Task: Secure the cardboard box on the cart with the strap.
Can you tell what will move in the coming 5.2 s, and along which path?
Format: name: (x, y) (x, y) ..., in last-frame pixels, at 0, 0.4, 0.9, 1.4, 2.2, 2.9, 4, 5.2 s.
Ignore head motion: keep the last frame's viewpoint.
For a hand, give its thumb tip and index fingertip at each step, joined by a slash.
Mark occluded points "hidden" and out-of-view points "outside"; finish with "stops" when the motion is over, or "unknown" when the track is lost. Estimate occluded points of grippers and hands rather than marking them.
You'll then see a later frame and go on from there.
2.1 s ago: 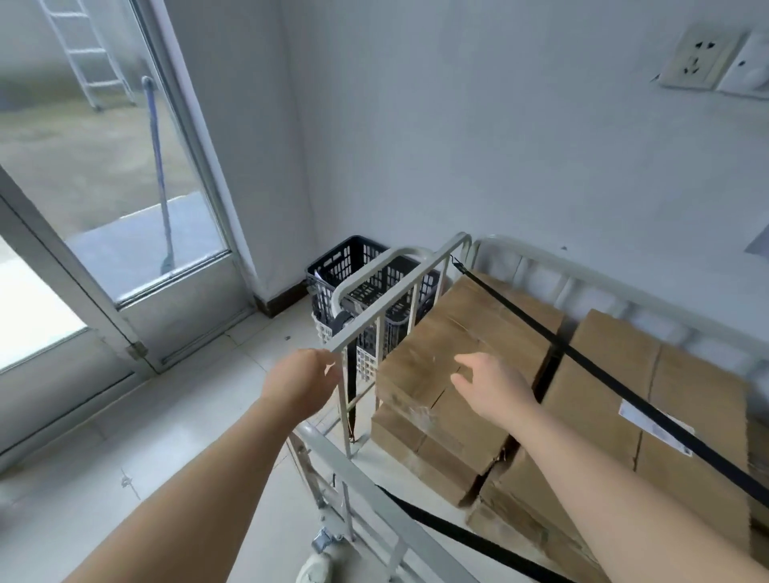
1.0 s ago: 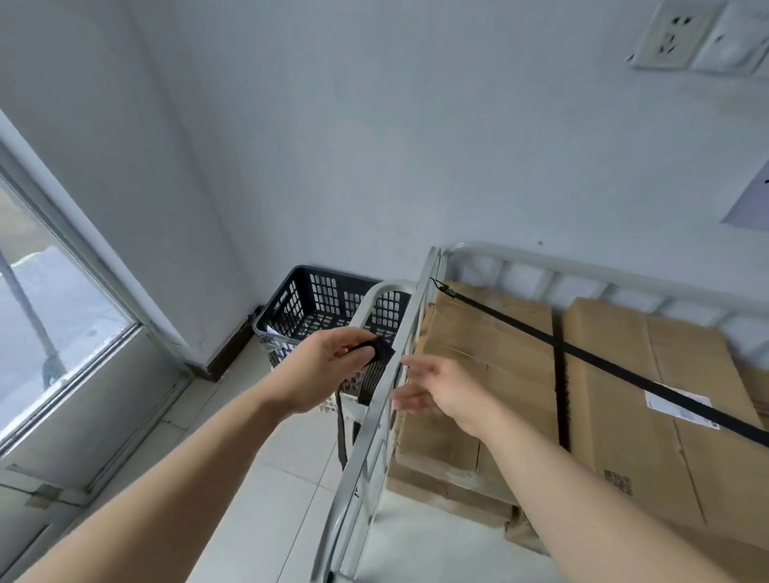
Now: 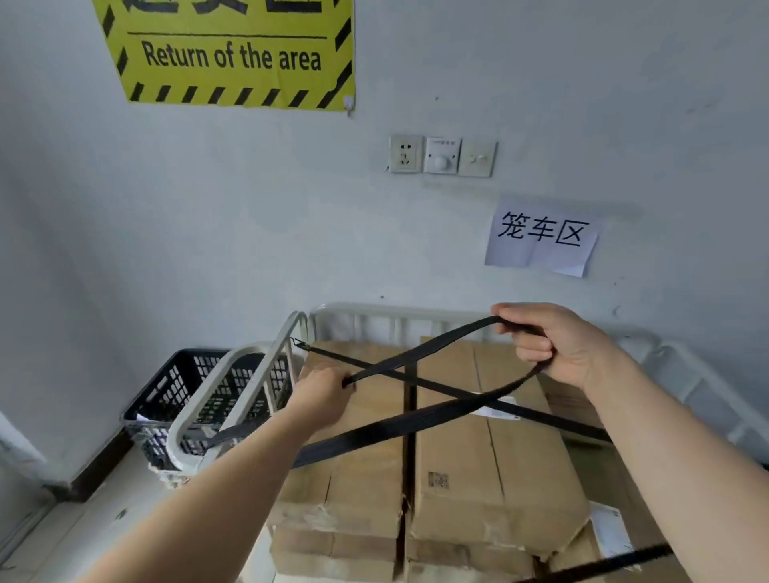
black strap with metal hooks: (493, 322) (658, 327) (524, 501) (529, 487) (448, 459) (388, 432) (491, 384) (680, 379)
left hand: (349, 381)/(350, 392) (361, 372)/(356, 382) (468, 387)/(480, 393) (409, 425)/(411, 433) (295, 490)/(263, 478) (267, 447)/(269, 441) (376, 382)/(383, 383) (643, 363)/(642, 374)
right hand: (499, 314)/(490, 317) (676, 327)/(668, 324) (522, 422)/(512, 399) (515, 428)/(509, 433) (440, 439)/(439, 447) (375, 411)/(375, 417) (538, 371)/(557, 379) (713, 345)/(711, 353)

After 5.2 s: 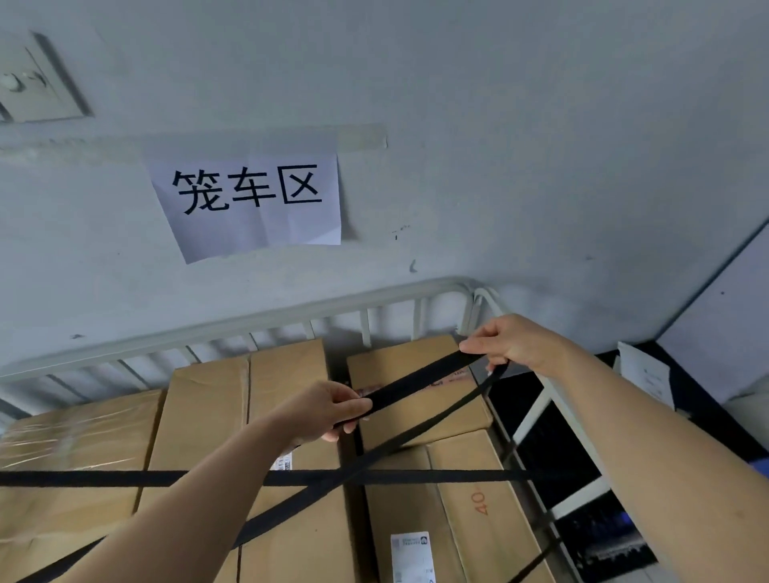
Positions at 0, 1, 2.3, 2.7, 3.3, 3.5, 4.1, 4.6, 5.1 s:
black strap with metal hooks: (421, 409) (483, 332) (499, 327) (499, 332) (501, 334) (498, 335) stops
left hand: (367, 403)/(368, 420) (474, 316)/(470, 328) (492, 324)/(482, 321) (491, 325)/(480, 320) (500, 327)/(494, 328) (487, 341)/(480, 350) (479, 333)/(480, 326) (479, 342)/(484, 353) (482, 360)/(483, 354)
right hand: (458, 346)/(463, 352) (535, 321)/(530, 321) (525, 306)/(498, 324) (525, 309)/(506, 322) (527, 311)/(517, 322) (528, 311)/(523, 321) (545, 312)/(533, 330) (550, 313)/(534, 326) (561, 318)/(539, 332)

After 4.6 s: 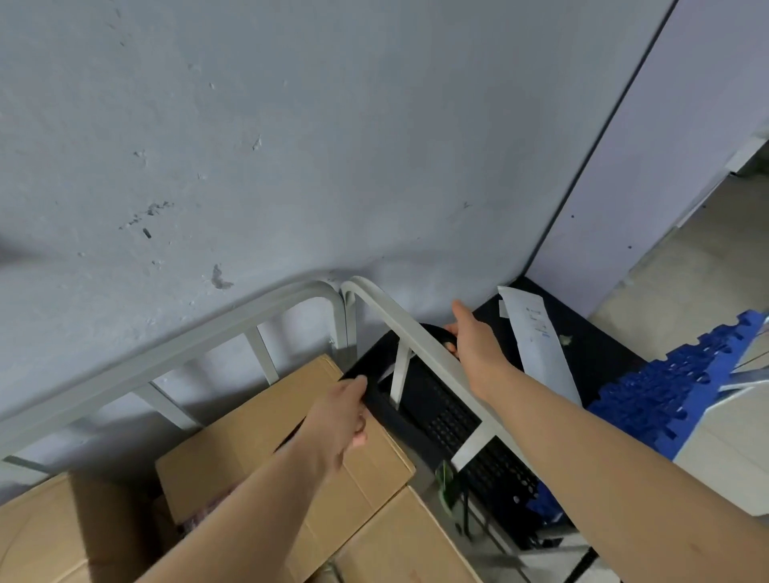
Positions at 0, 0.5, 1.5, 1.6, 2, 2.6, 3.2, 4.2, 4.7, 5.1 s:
black strap with metal hooks: (384, 351) (385, 349) (361, 390) (361, 395) (318, 488) hidden hidden outside outside outside
left hand: (367, 381)/(379, 399) (377, 403)/(377, 388) (423, 466)/(406, 492) (388, 486)/(368, 529) outside unknown
right hand: (455, 300)/(437, 323) (471, 303)/(446, 329) (463, 328)/(456, 371) (464, 328)/(456, 375) (474, 321)/(462, 349) outside outside outside outside outside

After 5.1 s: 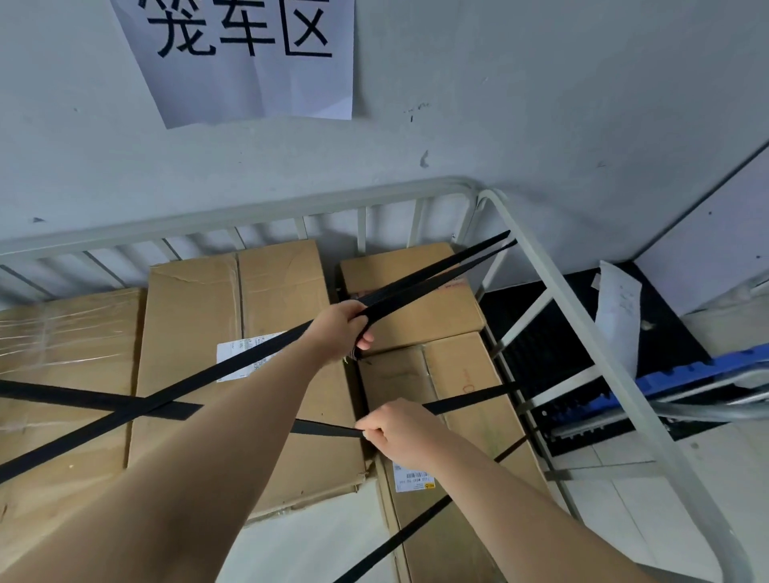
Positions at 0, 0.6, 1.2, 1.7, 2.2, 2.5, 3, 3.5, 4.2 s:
black strap with metal hooks: (390, 292) (312, 333) (48, 461) outside (13, 459) (27, 453) (81, 405) (123, 310) (140, 298)
black strap with metal hooks: (180, 411) (260, 342) stops
left hand: (365, 316)/(374, 317) (144, 506)/(138, 536) outside outside outside outside outside outside outside
right hand: (367, 420)/(352, 419) (328, 417)/(331, 417) outside outside outside outside outside outside (37, 288)/(31, 294)

